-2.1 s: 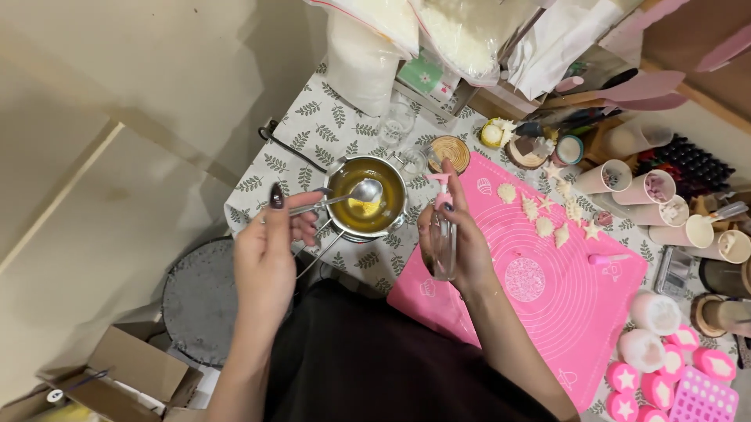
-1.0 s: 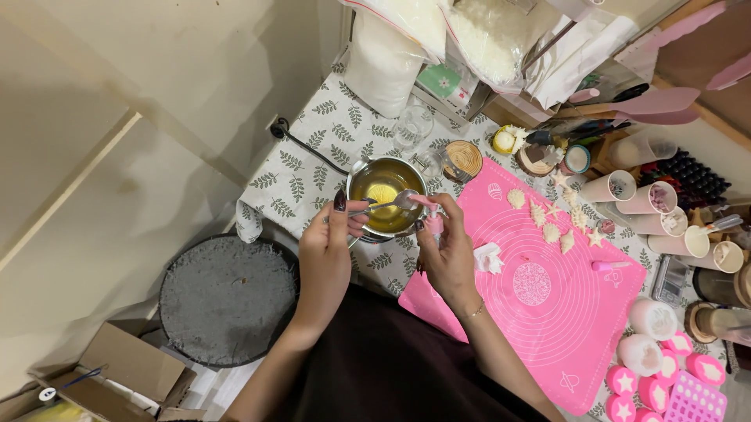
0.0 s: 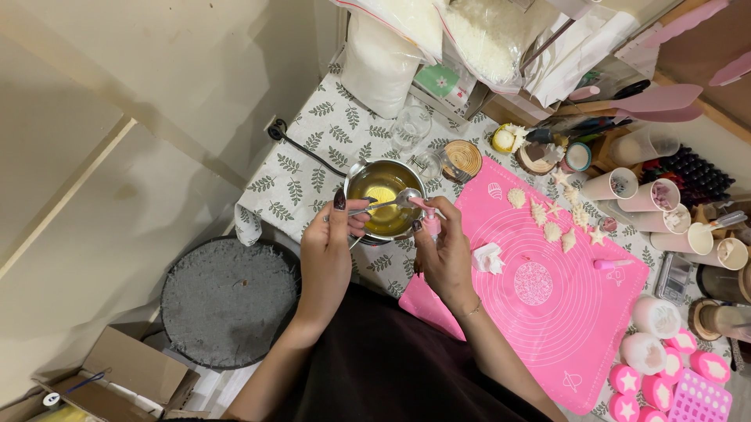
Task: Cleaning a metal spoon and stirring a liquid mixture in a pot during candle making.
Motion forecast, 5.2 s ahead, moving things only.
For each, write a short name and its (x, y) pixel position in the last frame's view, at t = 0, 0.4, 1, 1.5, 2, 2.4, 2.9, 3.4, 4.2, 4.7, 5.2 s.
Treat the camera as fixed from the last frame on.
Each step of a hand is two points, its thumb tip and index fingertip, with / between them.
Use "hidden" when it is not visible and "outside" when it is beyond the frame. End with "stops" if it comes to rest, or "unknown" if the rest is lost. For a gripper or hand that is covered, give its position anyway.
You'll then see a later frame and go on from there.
metal spoon: (386, 203) (386, 204) (385, 205) (376, 202) (376, 201) (378, 201) (378, 202) (379, 202) (377, 202) (375, 199) (368, 197)
clear bottle with pink pump: (428, 234) (428, 235) (425, 236) (426, 232) (422, 229) (423, 229) (422, 231) (421, 230) (422, 228) (429, 225) (446, 226)
left hand: (339, 202)/(366, 206) (340, 202)/(366, 207) (340, 203)/(365, 209) (330, 203)/(357, 204) (329, 204)/(355, 204) (331, 204)/(355, 205) (331, 204)/(356, 205) (333, 205)/(357, 205) (332, 205)/(356, 206) (331, 203)/(354, 203) (324, 201)/(350, 201)
right hand: (417, 229)/(431, 202) (418, 226)/(430, 206) (414, 229)/(426, 209) (416, 224)/(430, 192) (411, 225)/(423, 193) (411, 225)/(422, 195) (411, 226)/(421, 198) (410, 222)/(419, 203) (412, 222)/(425, 189) (418, 217)/(434, 184) (441, 215)/(460, 180)

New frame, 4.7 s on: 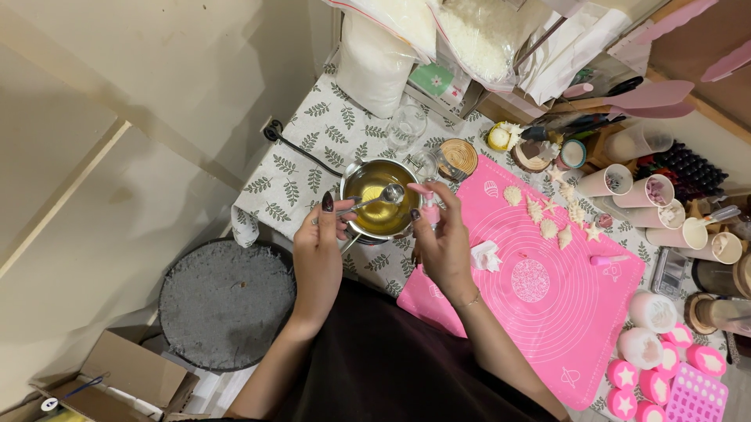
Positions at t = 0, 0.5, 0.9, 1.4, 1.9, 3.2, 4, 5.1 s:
metal spoon: (373, 200) (366, 198) (372, 202) (372, 202) (373, 202) (372, 204) (362, 204) (381, 214)
clear bottle with pink pump: (427, 225) (444, 226) (421, 225) (416, 228) (415, 229) (414, 228) (472, 258) (465, 262)
left hand: (329, 205)/(352, 205) (322, 203)/(348, 202) (328, 205)/(352, 205) (329, 206)/(352, 205) (329, 206)/(353, 206) (329, 208)/(353, 208) (330, 209)/(349, 209) (367, 242)/(374, 228)
right hand: (417, 218)/(431, 185) (439, 215)/(457, 180) (410, 220)/(419, 185) (405, 223)/(412, 193) (405, 223)/(411, 196) (403, 220)/(413, 204) (465, 247)/(483, 217) (459, 254)/(477, 222)

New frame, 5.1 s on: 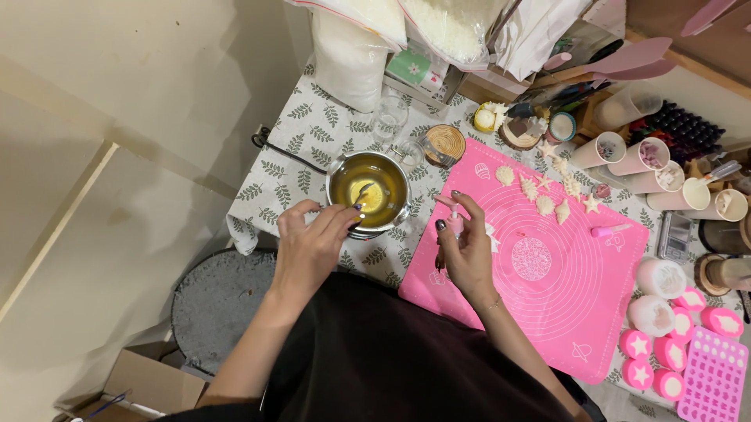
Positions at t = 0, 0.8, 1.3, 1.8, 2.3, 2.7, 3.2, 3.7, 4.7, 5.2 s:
metal spoon: (360, 196) (337, 197) (343, 195) (344, 196) (344, 194) (344, 194) (344, 195) (344, 195) (342, 193) (354, 193)
clear bottle with pink pump: (451, 236) (431, 229) (390, 209) (387, 206) (389, 206) (389, 206) (390, 206) (390, 208) (406, 208) (466, 224)
left hand: (349, 224)/(354, 209) (303, 210)/(324, 207) (306, 206)/(330, 206) (309, 205)/(333, 204) (308, 205)/(332, 203) (307, 205)/(332, 204) (307, 205)/(330, 203) (307, 204)/(330, 202) (306, 205)/(331, 203) (340, 208)/(341, 198)
right hand: (444, 228)/(458, 195) (424, 222)/(437, 186) (382, 207)/(384, 175) (377, 203)/(378, 177) (379, 201)/(382, 181) (377, 199)/(384, 183) (380, 202)/(383, 172) (378, 203)/(384, 179) (393, 204)/(414, 158) (448, 220)/(469, 197)

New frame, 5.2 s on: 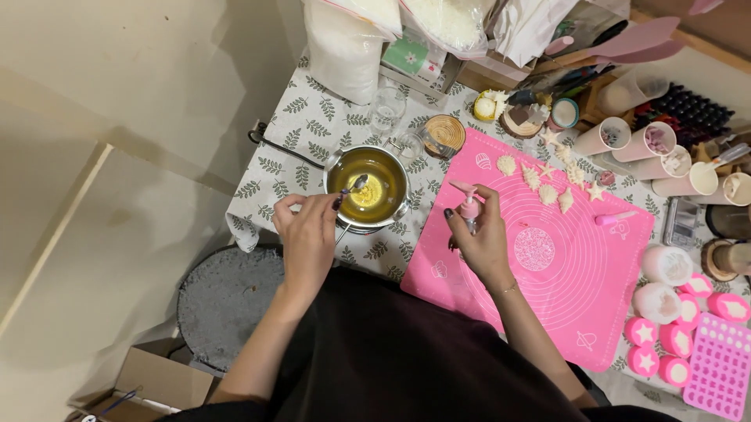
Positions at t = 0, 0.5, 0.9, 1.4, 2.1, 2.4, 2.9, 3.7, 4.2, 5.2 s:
metal spoon: (350, 190) (365, 193) (361, 190) (363, 192) (338, 188) (343, 190) (348, 187) (347, 189) (349, 191) (347, 195)
clear bottle with pink pump: (467, 218) (489, 223) (486, 227) (463, 226) (423, 212) (396, 204) stops
left hand: (336, 205)/(337, 195) (357, 219)/(361, 205) (353, 209)/(355, 198) (352, 211)/(354, 201) (304, 190)/(322, 189) (302, 199)/(324, 192) (309, 195)/(333, 191) (309, 195)/(334, 195) (308, 200)/(332, 195) (309, 203)/(332, 199)
right hand: (449, 214)/(469, 190) (479, 216)/(493, 195) (472, 221)/(489, 200) (455, 223)/(460, 185) (418, 213)/(421, 165) (387, 201)/(387, 166) (385, 194)/(388, 165) (387, 193)/(394, 172) (392, 198)/(395, 165) (388, 199)/(394, 175)

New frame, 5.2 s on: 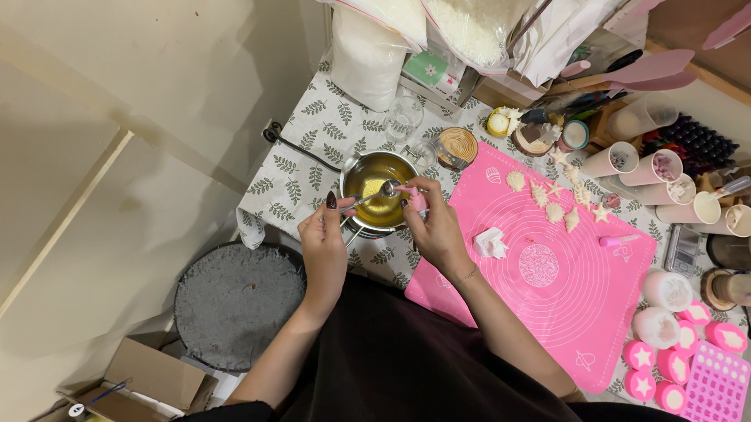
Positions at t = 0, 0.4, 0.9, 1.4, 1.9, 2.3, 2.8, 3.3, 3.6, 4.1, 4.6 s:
metal spoon: (368, 198) (371, 196) (368, 190) (376, 198) (391, 191) (404, 200) (390, 206) (391, 199) (402, 184) (396, 200) (390, 196)
clear bottle with pink pump: (417, 211) (418, 211) (487, 243) (496, 250) (499, 251) (498, 252) (505, 256) (515, 239) (505, 197) (490, 206) (487, 199)
left hand: (332, 204)/(353, 201) (330, 203)/(353, 200) (346, 200)/(353, 195) (370, 211)/(370, 201) (386, 188)/(383, 185) (402, 201)/(399, 193) (382, 207)/(381, 200) (382, 199)/(377, 195) (395, 191)/(393, 184) (384, 200)/(380, 196) (379, 198)/(376, 192)
right hand: (408, 205)/(415, 182) (410, 205)/(416, 175) (483, 231)/(501, 196) (496, 246)/(513, 212) (498, 245)/(517, 214) (496, 247)/(516, 214) (514, 246)/(537, 216) (534, 224)/(540, 213) (523, 195)/(529, 183) (499, 200)/(512, 188) (535, 248)/(539, 236)

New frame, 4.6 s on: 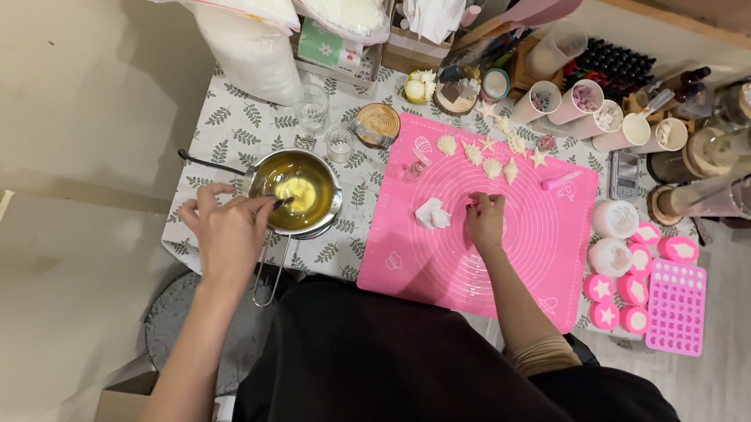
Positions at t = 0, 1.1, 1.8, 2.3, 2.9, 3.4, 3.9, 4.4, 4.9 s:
metal spoon: (284, 200) (277, 195) (277, 196) (277, 198) (275, 198) (272, 199) (271, 198) stops
clear bottle with pink pump: (415, 169) (409, 167) (407, 166) (408, 167) (406, 168) (409, 168) (411, 165) (408, 169) (408, 134)
left hand: (271, 206)/(266, 200) (262, 200)/(258, 196) (261, 201)/(259, 197) (260, 203)/(257, 200) (259, 203)/(257, 199) (257, 204)/(254, 201) (255, 205)/(253, 200) (254, 204)/(248, 197) (254, 202)/(249, 194)
right hand: (471, 206)/(473, 193) (411, 162)/(426, 153) (411, 158)/(420, 152) (414, 154)/(420, 152) (416, 155)/(421, 139) (419, 158)/(420, 150) (421, 158)/(417, 146) (410, 161)/(421, 149) (413, 121)/(410, 112)

